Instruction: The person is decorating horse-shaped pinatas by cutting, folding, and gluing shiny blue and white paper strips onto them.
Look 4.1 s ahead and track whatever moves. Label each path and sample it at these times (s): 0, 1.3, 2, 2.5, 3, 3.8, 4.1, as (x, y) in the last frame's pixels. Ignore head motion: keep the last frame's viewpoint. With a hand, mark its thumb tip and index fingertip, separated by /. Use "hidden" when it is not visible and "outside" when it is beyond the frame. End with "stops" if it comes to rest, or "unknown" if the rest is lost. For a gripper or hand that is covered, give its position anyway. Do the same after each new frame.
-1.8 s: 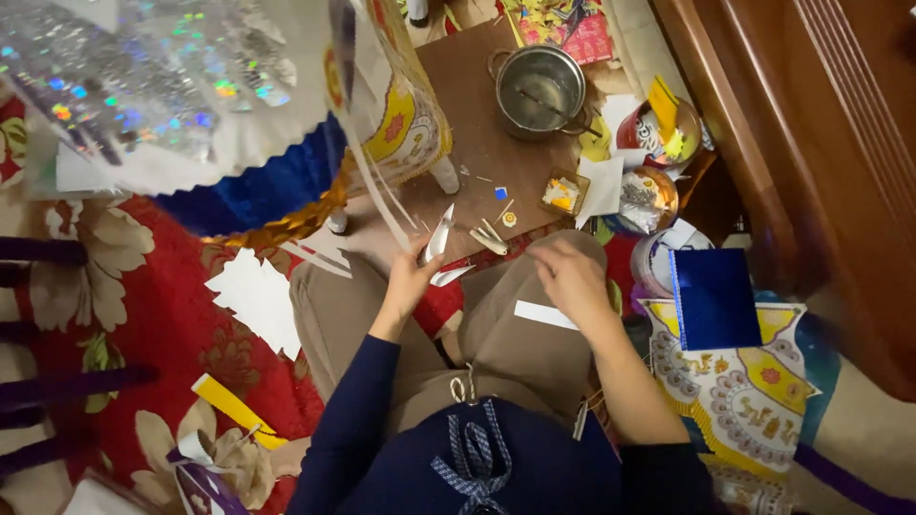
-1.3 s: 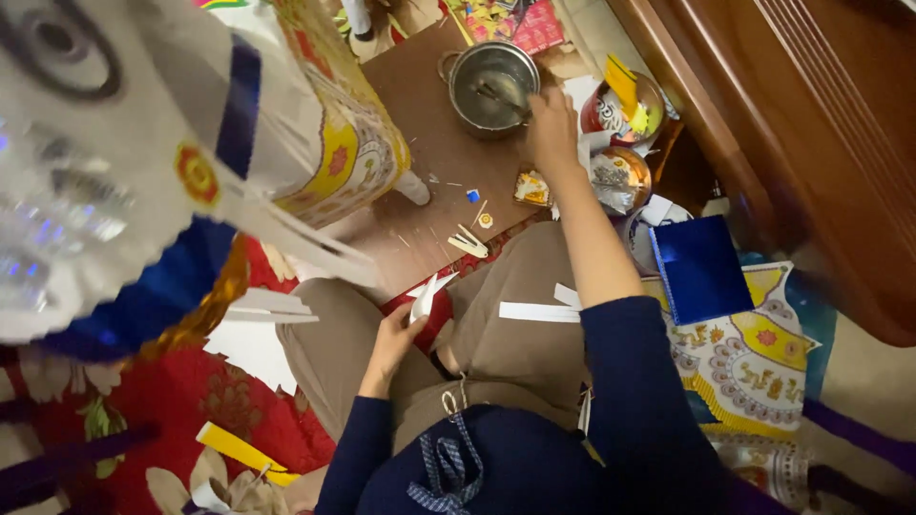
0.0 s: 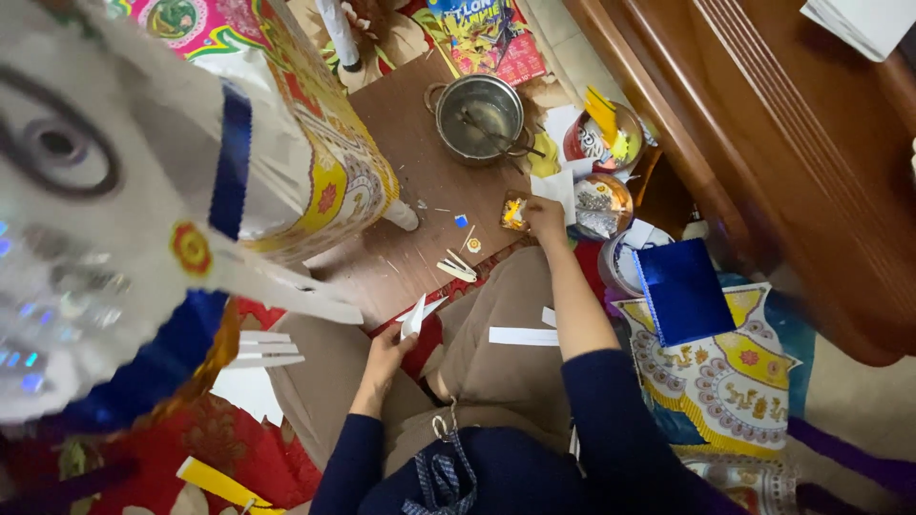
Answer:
folded white paper ear: (414, 318) (417, 297) (416, 300) (424, 302) (427, 305) (400, 293) (400, 281)
small yellow paper triangle: (521, 212) hidden hidden hidden hidden (396, 299) (397, 283)
left hand: (417, 336)/(414, 330) (422, 328)/(416, 311) (411, 317)/(416, 318) (416, 325)/(421, 326) (416, 330)/(421, 326) (387, 315)/(385, 295) (405, 310)/(396, 296)
right hand: (529, 213)/(524, 207) (422, 315)/(422, 308) (415, 311)/(429, 278) (419, 313)/(430, 262) (421, 313)/(426, 273) (452, 270)/(449, 255) (450, 289)/(448, 271)

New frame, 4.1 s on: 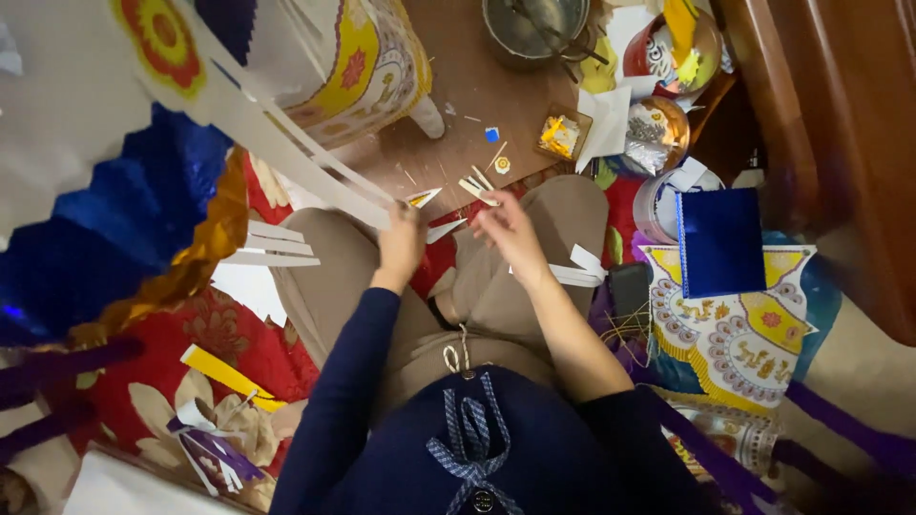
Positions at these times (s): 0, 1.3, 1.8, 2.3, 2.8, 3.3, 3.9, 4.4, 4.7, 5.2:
brown glue stick: (545, 36) (571, 30) (550, 39) (539, 68) (491, 216) (551, 46) stops
folded white paper ear: (445, 229) (428, 192) (418, 180) (420, 170) (430, 176) (434, 214) (432, 238) (437, 234) (435, 233) (471, 202)
small yellow paper triangle: hidden hidden hidden hidden hidden hidden hidden hidden (561, 142) (477, 215)
left hand: (423, 230)/(416, 213) (416, 209)/(421, 206) (401, 195)/(412, 183) (419, 197)/(411, 181) (431, 203)/(420, 183) (436, 234)/(427, 220) (431, 247)/(430, 244) (434, 244)/(433, 243) (431, 245)/(432, 242) (466, 226)/(467, 208)
right hand: (482, 213)/(482, 194) (554, 63)/(551, 57) (545, 72)/(541, 45) (552, 94)/(550, 76) (541, 245)/(531, 231) (587, 95)/(585, 89) (558, 141)/(562, 141) (565, 136)/(562, 132) (567, 135)/(574, 133) (479, 207)/(509, 155)

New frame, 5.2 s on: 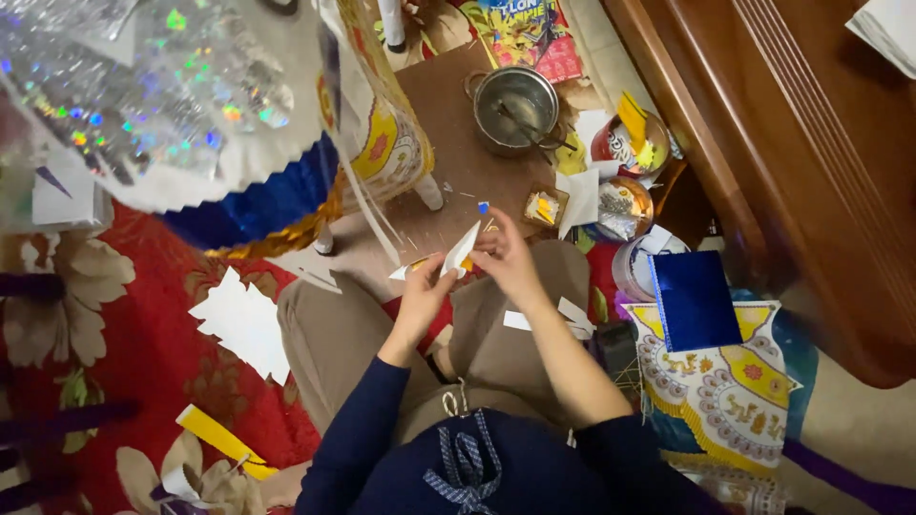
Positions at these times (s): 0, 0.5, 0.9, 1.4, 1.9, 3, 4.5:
brown glue stick: (525, 129) (525, 129) (525, 129) (525, 129) (525, 129) (525, 129) (486, 238)
folded white paper ear: (461, 252) (461, 266) (461, 270) (457, 277) (452, 282) (426, 243) (399, 224)
small yellow paper triangle: (467, 263) (463, 269) (460, 274) (457, 274) (452, 282) hidden hidden
left hand: (457, 273)/(457, 257) (460, 278)/(460, 271) (453, 279)/(457, 274) (455, 287)/(453, 278) (448, 311)/(447, 296) (434, 260)/(436, 266) (409, 237)/(415, 236)
right hand: (468, 256)/(492, 209) (460, 263)/(472, 228) (458, 265)/(475, 224) (464, 261)/(472, 235) (466, 262)/(473, 238) (445, 268)/(450, 233) (521, 256)/(509, 252)

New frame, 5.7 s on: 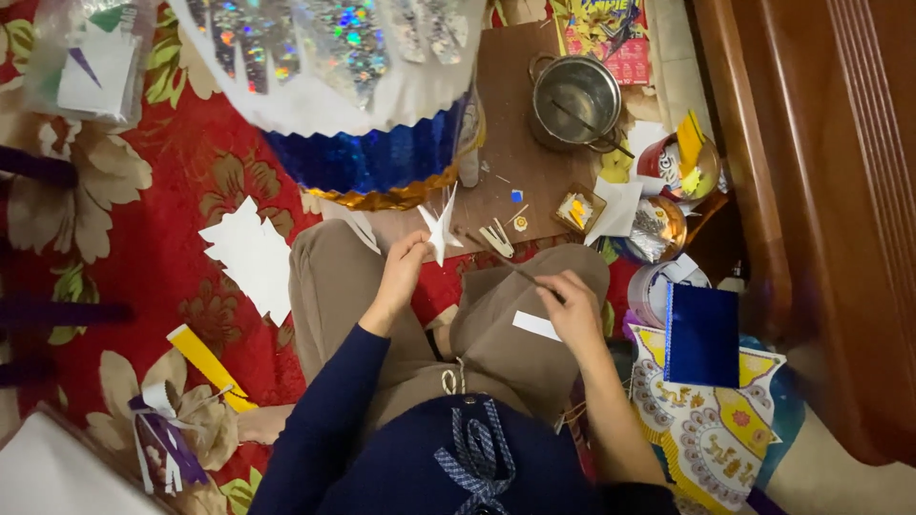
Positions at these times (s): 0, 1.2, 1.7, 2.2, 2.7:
brown glue stick: (510, 265) (610, 140) stops
folded white paper ear: (448, 219) (478, 188) outside hidden hidden
folded white paper ear: (434, 232) (449, 187) (142, 108) hidden hidden
small yellow paper triangle: hidden (479, 190) outside hidden hidden
small yellow paper triangle: hidden (447, 192) (383, 87) hidden hidden
left hand: (433, 247)/(438, 253) (456, 234)/(466, 226) (205, 156)/(209, 136) unknown
right hand: (539, 293)/(535, 283) (475, 232)/(473, 222) (653, 2)/outside unknown

